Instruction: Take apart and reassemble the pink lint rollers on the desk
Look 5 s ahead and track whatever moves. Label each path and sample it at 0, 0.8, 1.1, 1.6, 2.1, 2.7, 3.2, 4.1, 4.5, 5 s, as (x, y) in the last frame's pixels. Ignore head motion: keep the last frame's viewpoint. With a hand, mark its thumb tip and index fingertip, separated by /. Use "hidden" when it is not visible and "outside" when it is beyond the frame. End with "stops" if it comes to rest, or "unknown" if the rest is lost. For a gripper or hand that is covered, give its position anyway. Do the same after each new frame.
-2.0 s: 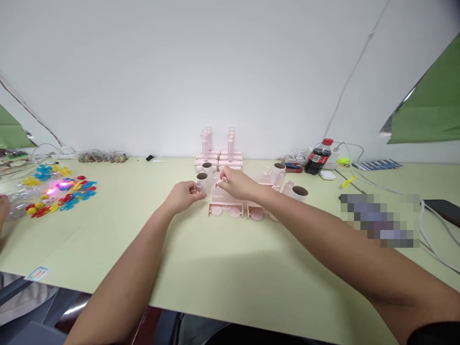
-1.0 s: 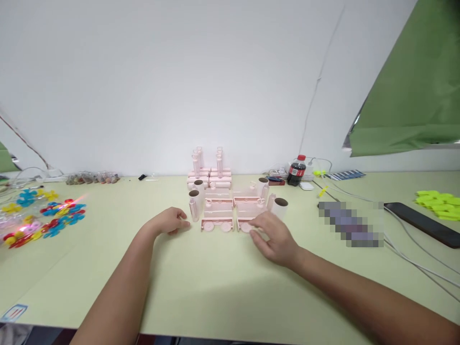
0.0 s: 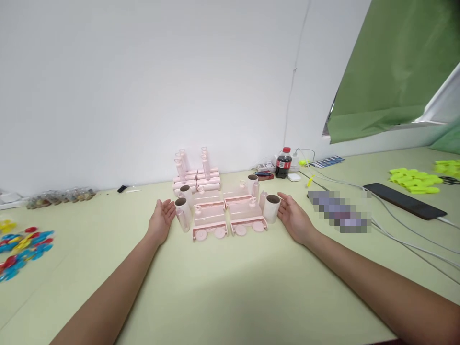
white lint roll: (271, 208) (271, 208) (271, 208) (271, 208) (270, 210) (261, 221) (217, 221) (232, 242) stops
pink round end cap: (241, 230) (241, 230) (241, 230) (241, 230) (241, 230) (241, 230) (241, 230) (247, 224) (250, 222) (243, 229)
left hand: (157, 203)/(170, 202) (168, 200)/(181, 194) (168, 200)/(180, 194) (167, 202)/(171, 197) (196, 216)/(193, 205) (240, 238)/(234, 215) (217, 223)/(206, 214) (239, 248)/(236, 230) (239, 247)/(237, 229) (241, 249)/(240, 231)
right hand: (287, 196)/(276, 194) (281, 194)/(266, 192) (280, 194)/(265, 192) (281, 195)/(272, 190) (266, 209)/(271, 196) (259, 226)/(261, 208) (244, 243)/(235, 230) (248, 240)/(240, 236) (249, 227)/(258, 232) (245, 237)/(243, 230)

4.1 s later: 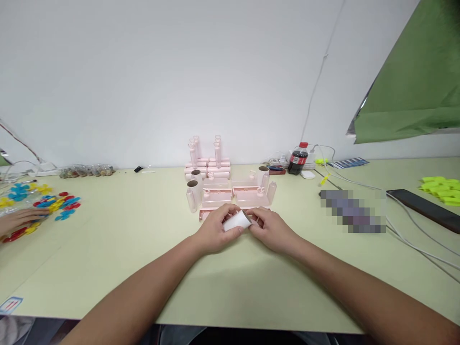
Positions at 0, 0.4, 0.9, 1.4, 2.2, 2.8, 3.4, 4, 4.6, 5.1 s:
white lint roll: (236, 221) (237, 221) (238, 223) (238, 223) (238, 223) (237, 218) (230, 225) (229, 220) (229, 208) (231, 209)
pink round end cap: (252, 211) (256, 208) (248, 214) (248, 216) (248, 216) (246, 212) (232, 204) hidden hidden hidden
pink round end cap: hidden hidden hidden hidden hidden hidden hidden (248, 233) (253, 234) (255, 208)
left hand: (242, 229)/(241, 213) (242, 228)/(242, 213) (244, 231)/(245, 215) (244, 230)/(245, 215) (245, 230)/(245, 215) (242, 226)/(239, 209) (234, 213)/(229, 206) (216, 200)/(225, 200) (211, 193)/(215, 204) (216, 194)/(216, 203)
right hand: (252, 225)/(244, 220) (255, 212)/(263, 217) (249, 219)/(248, 214) (250, 219)/(248, 213) (249, 220)/(246, 214) (259, 217)/(262, 198) (265, 221)/(259, 219) (243, 238)/(241, 223) (255, 238)/(254, 238) (254, 213)/(259, 213)

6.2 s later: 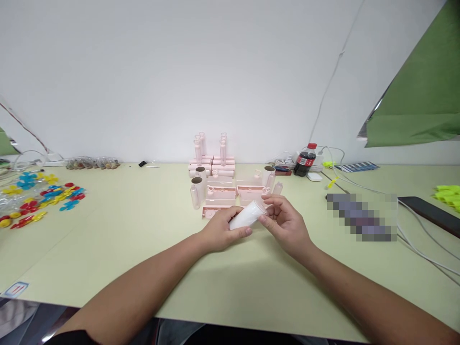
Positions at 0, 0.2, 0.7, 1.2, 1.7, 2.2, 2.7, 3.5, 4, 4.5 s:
white lint roll: (247, 217) (247, 214) (239, 216) (235, 211) (233, 210) (242, 219) (245, 224) (245, 231) stops
pink round end cap: (259, 205) (259, 204) (244, 200) (238, 194) hidden hidden hidden hidden hidden hidden
pink roller frame: (259, 211) (259, 211) (259, 211) (258, 212) (258, 245) (253, 241) (256, 238) (260, 227) stops
left hand: (253, 231)/(250, 216) (251, 229)/(247, 208) (245, 227)/(239, 195) (240, 216)/(231, 191) (236, 206)/(230, 191) (247, 218)/(242, 199) (248, 231)/(249, 202) (258, 242)/(241, 233) (257, 244)/(243, 229) (257, 241)/(242, 227)
right hand: (261, 216)/(265, 206) (264, 216)/(267, 200) (273, 211)/(276, 215) (278, 218)/(279, 220) (263, 222)/(266, 227) (253, 215)/(260, 227) (258, 208)/(258, 227) (255, 229)/(258, 231) (253, 233)/(256, 230) (251, 229)/(254, 226)

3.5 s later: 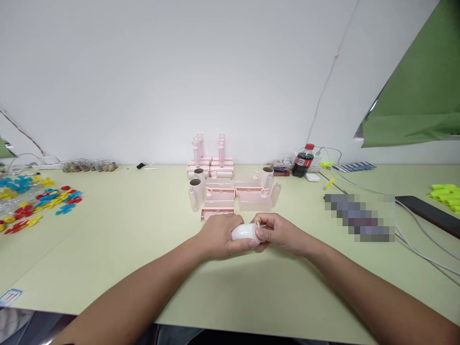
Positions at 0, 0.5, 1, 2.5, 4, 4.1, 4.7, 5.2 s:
white lint roll: (244, 233) (243, 233) (244, 230) (244, 226) (244, 225) (244, 225) (242, 223) (233, 218)
pink roller frame: (258, 230) (257, 231) (256, 227) (255, 224) (255, 223) (255, 223) (253, 221) (242, 223)
left hand: (257, 244)/(240, 235) (256, 245)/(242, 231) (256, 243)/(241, 228) (259, 239)/(242, 228) (259, 235)/(244, 226) (259, 234)/(245, 226) (255, 231)/(242, 222) (240, 211)/(236, 203)
right hand: (254, 230)/(257, 233) (252, 235)/(255, 231) (250, 231)/(253, 228) (253, 228)/(251, 222) (254, 229)/(248, 219) (255, 229)/(248, 219) (255, 226)/(247, 216) (279, 194)/(276, 191)

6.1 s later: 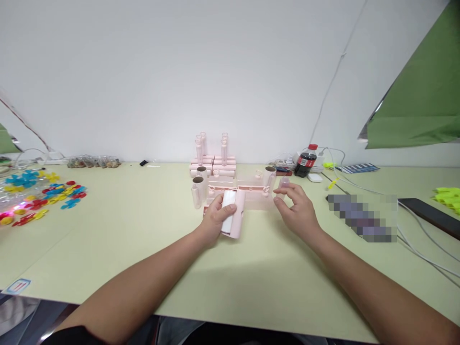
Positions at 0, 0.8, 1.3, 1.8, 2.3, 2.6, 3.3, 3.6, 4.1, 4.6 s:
white lint roll: (229, 211) (224, 210) (226, 211) (230, 214) (231, 216) (226, 211) (218, 204) (219, 204) (221, 209) (223, 210)
pink roller frame: (237, 214) (233, 212) (235, 213) (240, 218) (242, 218) (236, 215) (229, 205) (230, 206) (233, 211) (235, 211)
translucent pink handle: (282, 187) (256, 218) (255, 219) (255, 224) (261, 222) (261, 217) (253, 204) (253, 206) (257, 211) (258, 211)
small pink handle plug: (266, 192) (266, 192) (266, 192) (266, 192) (266, 192) (268, 195) (272, 203) (273, 207) (276, 211) (279, 213)
left hand: (237, 205)/(235, 195) (232, 203)/(233, 194) (234, 208)/(232, 193) (240, 214)/(236, 200) (244, 224)/(242, 203) (239, 215)/(237, 199) (229, 204)/(229, 193) (230, 206)/(230, 195) (237, 210)/(234, 195) (240, 212)/(233, 198)
right hand: (276, 197)/(273, 192) (262, 226)/(253, 216) (261, 223)/(252, 219) (259, 227)/(252, 212) (269, 209)/(261, 205) (271, 199)/(264, 183) (274, 197)/(274, 196) (273, 202)/(274, 203) (272, 199)/(264, 207) (275, 198)/(269, 206)

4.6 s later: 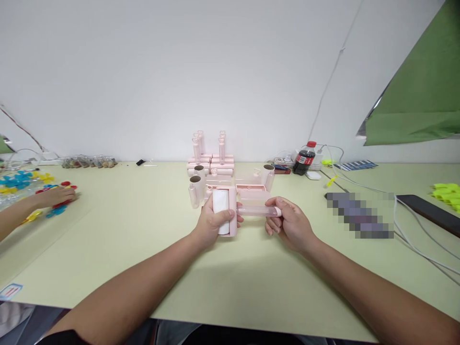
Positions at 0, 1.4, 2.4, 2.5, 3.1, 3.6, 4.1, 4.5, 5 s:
white lint roll: (221, 210) (223, 211) (230, 209) (231, 200) (212, 196) (252, 197) (257, 201) stops
pink roller frame: (233, 211) (235, 212) (241, 209) (244, 203) (222, 213) (248, 208) (251, 211) stops
translucent pink handle: (257, 211) (258, 211) (263, 205) (263, 203) (243, 227) (237, 219) stops
small pink handle plug: (277, 212) (278, 212) (283, 206) (280, 205) (252, 235) hidden hidden hidden hidden
translucent pink roller cover: (254, 199) (254, 199) (254, 199) (254, 199) (254, 199) (263, 191) (273, 183) (268, 192) (264, 196)
left hand: (238, 212)/(231, 197) (239, 216)/(232, 198) (225, 202)/(235, 197) (229, 207)/(238, 199) (241, 215)/(243, 220) (243, 225)/(236, 225) (244, 226)/(241, 226) stops
right hand: (274, 197)/(268, 205) (274, 198)/(272, 211) (276, 193)/(276, 203) (273, 193)/(277, 207) (267, 199)/(265, 200) (260, 211)/(256, 197) (283, 192)/(282, 187) (278, 197)/(279, 189) (273, 199)/(274, 192)

